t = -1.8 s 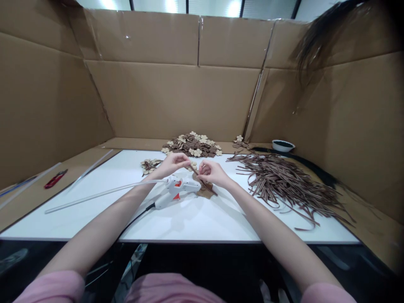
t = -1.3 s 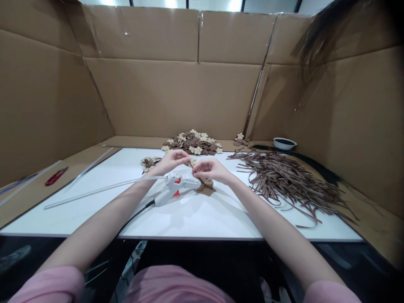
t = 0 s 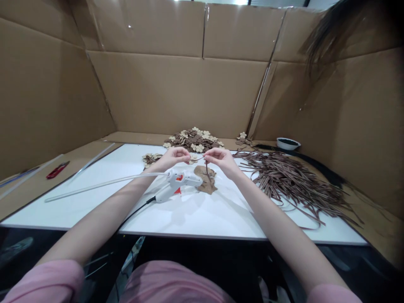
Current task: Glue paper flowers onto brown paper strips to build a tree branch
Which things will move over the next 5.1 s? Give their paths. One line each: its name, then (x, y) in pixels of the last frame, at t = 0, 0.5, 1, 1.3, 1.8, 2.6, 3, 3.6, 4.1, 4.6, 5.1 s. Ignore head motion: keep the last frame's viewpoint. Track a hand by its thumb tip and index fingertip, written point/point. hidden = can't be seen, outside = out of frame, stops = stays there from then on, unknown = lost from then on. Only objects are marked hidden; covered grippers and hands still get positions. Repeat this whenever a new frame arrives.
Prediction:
left hand: (193, 159)/(190, 158) (184, 164)/(183, 158) (188, 156)/(190, 159) (185, 161)/(189, 160) (186, 165)/(190, 166) (191, 163)/(192, 163) (203, 160)/(202, 163) (202, 162)/(200, 163) (200, 163)/(202, 161) (196, 162)/(201, 160) (192, 160)/(198, 158)

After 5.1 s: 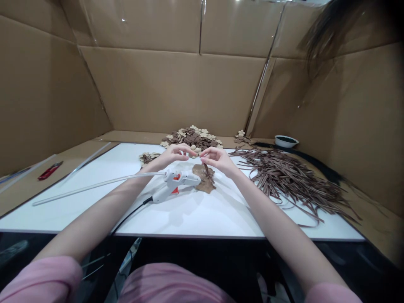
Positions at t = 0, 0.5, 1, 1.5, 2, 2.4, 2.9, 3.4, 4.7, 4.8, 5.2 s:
folded brown paper strip: (206, 167) (206, 171) (205, 169) (205, 168) (197, 160) (191, 156) (190, 154) (196, 160) stops
left hand: (190, 158)/(196, 156) (191, 156)/(197, 153) (195, 152)/(196, 154) (202, 160)/(199, 161) (193, 153)/(189, 156) (184, 149)/(182, 151) (183, 146)/(180, 149) (191, 153)/(188, 156) stops
right hand: (201, 160)/(201, 157) (199, 163)/(201, 161) (199, 161)/(202, 158) (197, 160)/(205, 157) (207, 147)/(207, 153) (200, 166)/(206, 154) (200, 158)/(202, 156) (197, 155)/(196, 161) (197, 162)/(199, 173) (196, 164)/(197, 172) (195, 166)/(199, 172)

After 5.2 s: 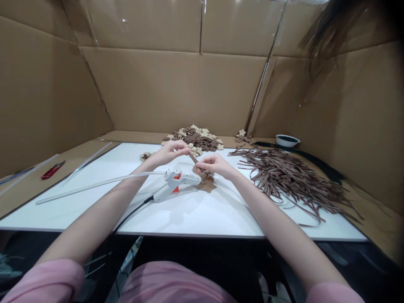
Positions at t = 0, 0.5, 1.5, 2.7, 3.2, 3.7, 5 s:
folded brown paper strip: (195, 160) (197, 162) (204, 170) stops
left hand: (192, 151)/(190, 155) (193, 152)/(190, 156) (196, 160)/(197, 152) (199, 162)/(200, 155) (199, 157)/(199, 154) (198, 157)/(198, 155) (194, 154)/(196, 149)
right hand: (196, 166)/(199, 172) (197, 162)/(199, 170) (196, 161)/(199, 164) (197, 162)/(201, 164) (195, 165)/(200, 165) (196, 166)/(205, 159) (199, 164)/(205, 156)

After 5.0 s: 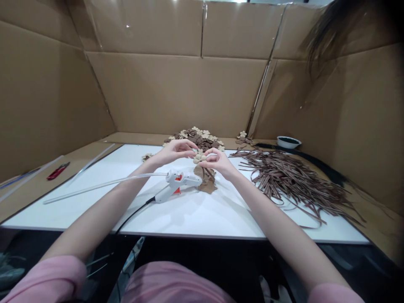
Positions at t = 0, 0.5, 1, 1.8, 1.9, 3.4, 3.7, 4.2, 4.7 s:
white hot glue gun: (177, 183) (176, 183) (173, 161) (172, 156) (172, 156) (178, 164) stops
folded brown paper strip: (206, 172) (209, 166) (219, 165) (218, 166) (218, 166) (215, 172) stops
beige paper flower: (199, 157) (208, 152) (217, 151) (217, 150) (217, 151) (213, 157) stops
left hand: (195, 155)/(197, 151) (158, 195)/(168, 182) (176, 177)/(179, 174) (180, 172)/(181, 167) (180, 172)/(181, 168) (186, 177)/(182, 176) stops
right hand: (200, 165)/(206, 157) (204, 160)/(207, 156) (215, 157)/(216, 152) (217, 157)/(217, 152) (215, 158)/(216, 153) (212, 165)/(211, 158) stops

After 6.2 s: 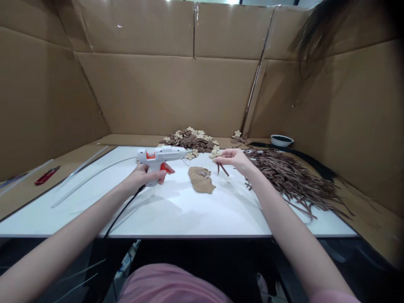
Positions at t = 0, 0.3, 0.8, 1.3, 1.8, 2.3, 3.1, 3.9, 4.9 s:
white hot glue gun: (157, 159) (159, 181) (164, 186) (162, 187) stops
folded brown paper strip: (222, 168) (222, 168) (221, 171) (220, 170) (219, 172) (219, 172) (215, 174) (196, 169) (197, 170)
beige paper flower: (216, 154) (216, 155) (215, 156) (214, 157) (213, 158) (212, 159) (208, 162) (192, 156) (194, 156)
small brown paper square: hidden hidden (169, 172) (169, 172) (170, 171) (170, 171) (177, 162) hidden hidden
left hand: (167, 173)/(169, 175) (165, 194)/(166, 192) (164, 200)/(168, 192) (146, 188)/(155, 181) (170, 173)/(171, 171) (170, 174)/(171, 171) (178, 163)/(177, 160) (189, 163)/(187, 160) (192, 161)/(191, 160)
right hand: (215, 161)/(216, 159) (216, 161)/(216, 160) (215, 163)/(214, 160) (214, 163)/(216, 163) (213, 165)/(214, 163) (213, 166)/(214, 164) (209, 167)/(210, 165) (191, 164)/(195, 155) (190, 166)/(197, 155)

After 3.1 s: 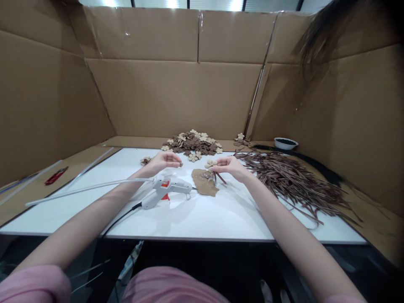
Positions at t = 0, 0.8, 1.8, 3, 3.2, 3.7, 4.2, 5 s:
folded brown paper strip: (218, 177) (199, 171) (201, 173) (198, 173) (197, 172) (196, 164) (184, 154) (151, 133)
beige paper flower: (211, 164) (195, 158) (197, 159) (194, 159) (194, 159) (190, 155) (178, 143) (141, 120)
left hand: (181, 165)/(180, 162) (192, 165)/(190, 163) (195, 164)/(194, 163) (194, 163)/(190, 157) (193, 162)/(190, 156) (191, 158)/(187, 152) (178, 145)/(173, 140) (139, 123)/(133, 120)
right hand: (213, 170)/(212, 168) (194, 166)/(199, 158) (194, 168)/(200, 157) (195, 172)/(198, 162) (195, 172)/(198, 162) (195, 174)/(197, 163) (200, 172)/(202, 163) (207, 170)/(211, 162)

